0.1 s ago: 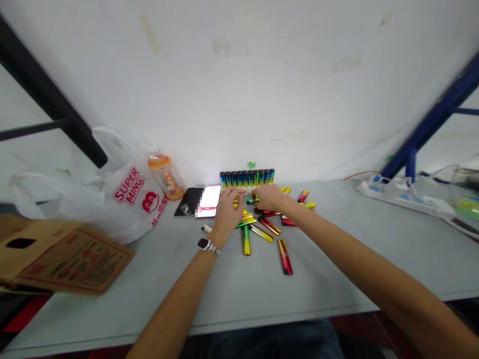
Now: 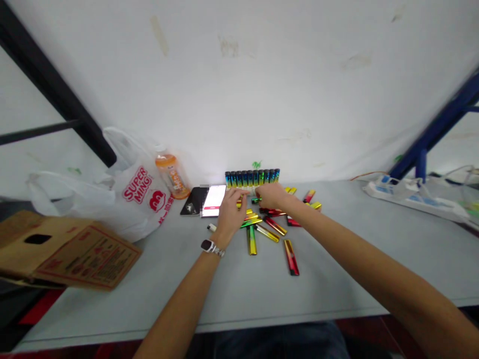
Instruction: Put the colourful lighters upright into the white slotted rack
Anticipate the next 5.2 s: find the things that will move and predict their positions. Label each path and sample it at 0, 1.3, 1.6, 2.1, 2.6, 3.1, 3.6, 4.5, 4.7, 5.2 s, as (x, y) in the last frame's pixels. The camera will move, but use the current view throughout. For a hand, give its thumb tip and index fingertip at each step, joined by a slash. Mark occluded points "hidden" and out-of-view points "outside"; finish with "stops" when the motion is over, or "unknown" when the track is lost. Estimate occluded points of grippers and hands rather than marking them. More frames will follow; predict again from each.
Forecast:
green-yellow lighter: (258, 199) (287, 206) (285, 206) (287, 206) (286, 206) (285, 207) (276, 202) (282, 175) stops
left hand: (244, 197)/(250, 195) (259, 208)/(264, 207) (260, 209)/(266, 208) (260, 208)/(266, 208) (261, 209)/(267, 209) (261, 209)/(266, 209) (277, 200)/(275, 198) (284, 172)/(285, 170) (282, 173)/(283, 172) (280, 171)/(279, 177)
right hand: (263, 201)/(259, 197) (290, 191)/(287, 210) (287, 194)/(285, 211) (297, 190)/(283, 210) unknown

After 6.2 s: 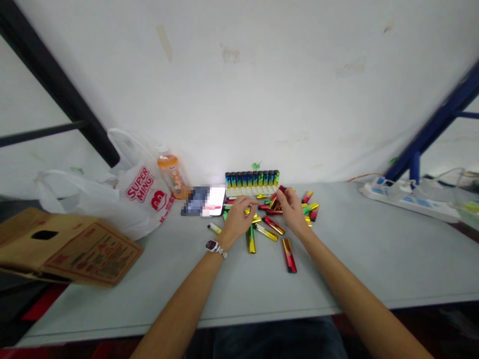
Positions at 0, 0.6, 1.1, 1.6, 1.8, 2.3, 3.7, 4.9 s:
red-gold lighter: (282, 191) (277, 205) (274, 206) (274, 206) (272, 208) (268, 205) (229, 183) (227, 183)
left hand: (254, 206)/(260, 205) (258, 209)/(264, 208) (259, 209)/(264, 208) (258, 209)/(264, 209) (259, 209)/(265, 208) (265, 208)/(266, 204) (229, 181)/(231, 180) (215, 198)/(223, 195)
right hand: (277, 191)/(278, 198) (278, 194)/(274, 209) (279, 194)/(272, 213) (278, 196)/(272, 212) (273, 199)/(270, 213) (272, 198)/(268, 206) (261, 203)/(262, 201) (242, 203)/(236, 203)

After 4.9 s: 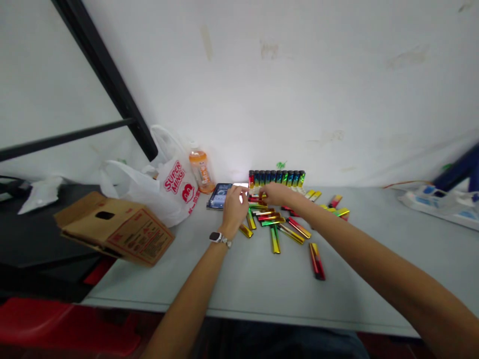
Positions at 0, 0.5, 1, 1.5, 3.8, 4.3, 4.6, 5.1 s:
red-gold lighter: (257, 198) (259, 200) (286, 201) (278, 205) (309, 213) (306, 213) (301, 210) (293, 206)
left hand: (243, 194)/(250, 192) (246, 200)/(253, 199) (254, 200)/(259, 198) (252, 202)/(257, 199) (268, 207)/(273, 207) (268, 207)/(272, 207) (270, 207)/(274, 206) (288, 202)/(285, 202)
right hand: (267, 201)/(260, 200) (268, 207)/(267, 202) (280, 202)/(284, 209) (275, 202)/(279, 197) (307, 196)/(300, 216) (302, 201)/(297, 216) unknown

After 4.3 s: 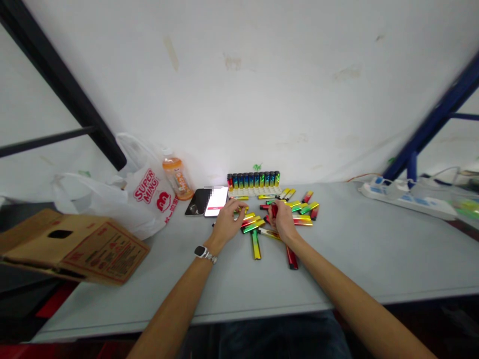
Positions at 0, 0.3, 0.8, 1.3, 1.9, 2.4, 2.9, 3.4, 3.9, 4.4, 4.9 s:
red-gold lighter: (274, 210) (269, 208) (261, 205) (238, 182) (234, 182) stops
red-gold lighter: (274, 225) (274, 225) (274, 225) (274, 225) (274, 225) (274, 225) (275, 212) (276, 204) (280, 207) stops
left hand: (243, 209)/(248, 208) (245, 208)/(249, 207) (260, 202)/(259, 202) (240, 183)/(244, 180) (237, 180)/(238, 181) (233, 180)/(237, 183) (249, 189)/(251, 192) (256, 206)/(257, 209) (259, 208)/(260, 212) stops

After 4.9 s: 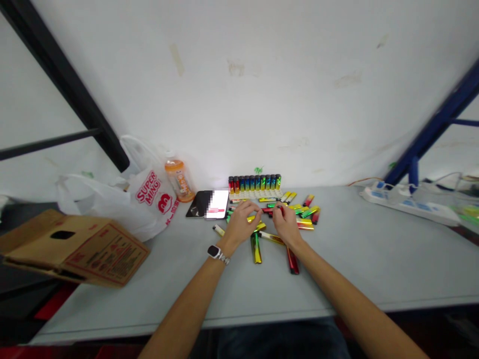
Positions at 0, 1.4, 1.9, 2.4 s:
red-gold lighter: (280, 210) (242, 183) stops
left hand: (261, 211)/(263, 215) (244, 182)/(246, 181) stops
right hand: (274, 209)/(275, 217) (278, 197)/(273, 208) (278, 197)/(273, 209) (262, 216)/(261, 219)

